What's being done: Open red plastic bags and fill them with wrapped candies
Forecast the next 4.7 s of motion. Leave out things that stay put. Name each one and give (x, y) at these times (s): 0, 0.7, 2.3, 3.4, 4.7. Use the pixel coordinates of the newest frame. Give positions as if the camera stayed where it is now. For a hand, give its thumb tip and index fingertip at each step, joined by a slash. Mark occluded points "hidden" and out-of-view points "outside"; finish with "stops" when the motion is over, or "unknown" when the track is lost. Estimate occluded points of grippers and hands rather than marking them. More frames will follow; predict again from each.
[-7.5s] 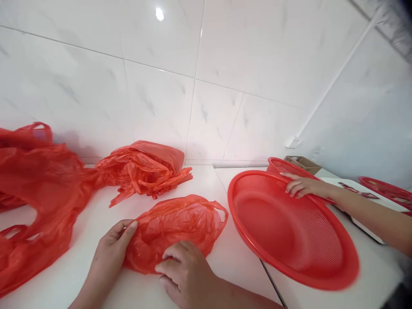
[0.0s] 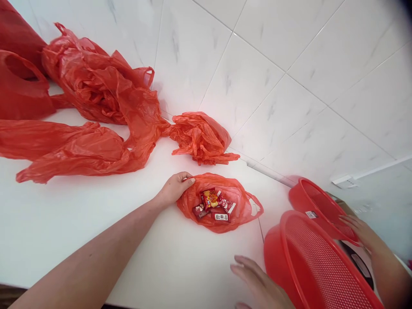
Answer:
red plastic bag: (216, 203) (231, 186) (216, 204) (219, 215) (220, 210)
handful of wrapped candies: (214, 206) (234, 194) hidden hidden hidden
left hand: (197, 180)/(194, 183) (195, 162)/(190, 140) (204, 178)/(203, 179) (216, 203)/(223, 204) (210, 194)/(212, 197)
right hand: (243, 298)/(231, 267) (267, 196)/(265, 193) (251, 189)/(247, 192) (229, 197)/(227, 199) (245, 196)/(245, 193)

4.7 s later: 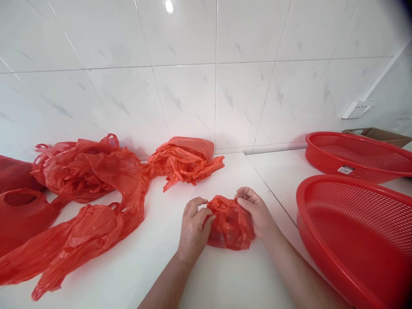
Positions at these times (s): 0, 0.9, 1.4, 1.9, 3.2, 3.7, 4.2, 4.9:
red plastic bag: (229, 223) (219, 206) (218, 215) (220, 224) outside outside hidden hidden
red plastic bag: (89, 236) (89, 236) (89, 236) (89, 236) (89, 236) (89, 236) (92, 235) (207, 198)
left hand: (209, 214)/(212, 217) (216, 226)/(196, 189) (204, 223)/(212, 217) (201, 224)/(207, 226) outside unknown

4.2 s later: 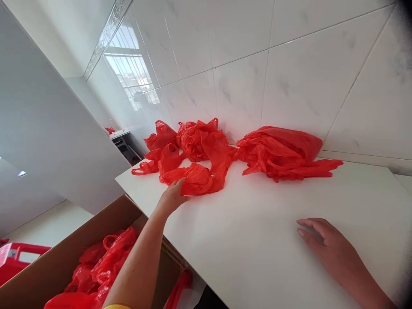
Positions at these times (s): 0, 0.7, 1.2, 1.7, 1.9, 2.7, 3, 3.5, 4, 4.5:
red plastic bag: (195, 179) (292, 197) (288, 206) (293, 204) (290, 195) (298, 201) (301, 211) (296, 207) (275, 212) (289, 223)
left hand: (186, 194)/(184, 179) (259, 195)/(255, 191) (248, 184)/(246, 183) (277, 212)/(286, 205) (259, 200)/(269, 199) (279, 210)/(287, 204) (280, 212)/(278, 211) (263, 196)/(258, 189) (275, 218)/(289, 214) (254, 189)/(250, 191)
right hand: (301, 229)/(298, 224) (315, 222)/(302, 216) (358, 215)/(354, 215) (355, 215)/(340, 212) (372, 214)/(357, 211) (331, 224)/(327, 207) (353, 217)/(341, 211) (383, 221)/(385, 226) (308, 226)/(318, 233) (346, 227)/(344, 220)

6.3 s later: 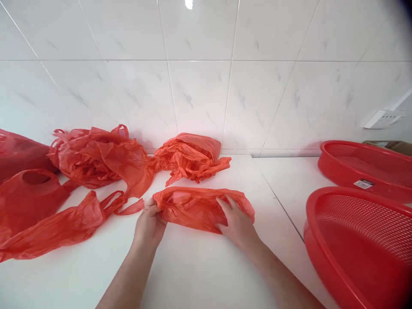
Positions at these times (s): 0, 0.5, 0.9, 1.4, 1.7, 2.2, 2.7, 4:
red plastic bag: (201, 209) (206, 220) (215, 216) (220, 222) (216, 218) (215, 213) (220, 217) (220, 217)
right hand: (220, 225)/(217, 201) (218, 230)/(211, 222) (228, 214)/(226, 204) (239, 206)/(231, 209) (242, 201)/(230, 198) (251, 195)/(244, 198) (253, 198)/(245, 201) (221, 257)/(222, 232)

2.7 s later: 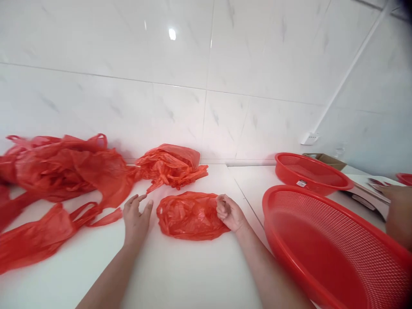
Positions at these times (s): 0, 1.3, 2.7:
left hand: (150, 201)/(146, 196) (153, 238)/(148, 226) (159, 220)/(151, 209)
right hand: (223, 196)/(218, 200) (198, 252)/(199, 230) (194, 246)/(196, 219)

